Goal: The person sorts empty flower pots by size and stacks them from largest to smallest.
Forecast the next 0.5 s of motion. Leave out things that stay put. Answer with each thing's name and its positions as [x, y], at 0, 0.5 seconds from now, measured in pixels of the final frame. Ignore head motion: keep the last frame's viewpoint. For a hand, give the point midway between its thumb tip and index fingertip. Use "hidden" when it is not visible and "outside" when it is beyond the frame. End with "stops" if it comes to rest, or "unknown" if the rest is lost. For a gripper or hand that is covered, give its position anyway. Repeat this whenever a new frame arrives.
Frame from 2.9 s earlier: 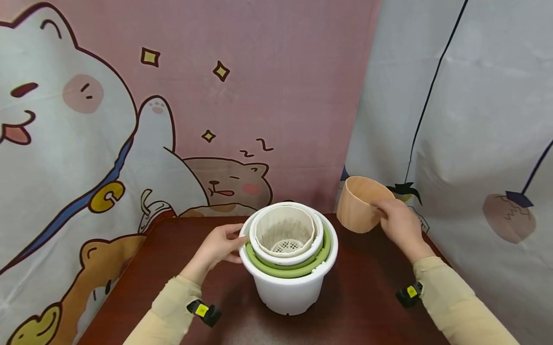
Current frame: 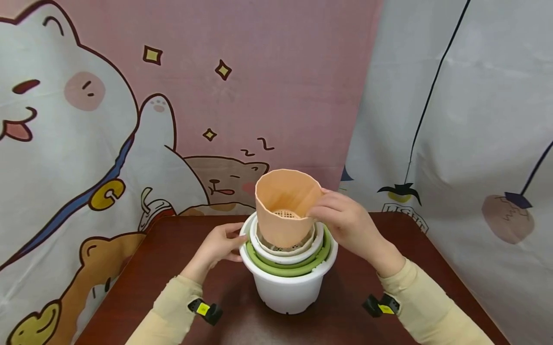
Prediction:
right hand: [319, 216] [311, 225]

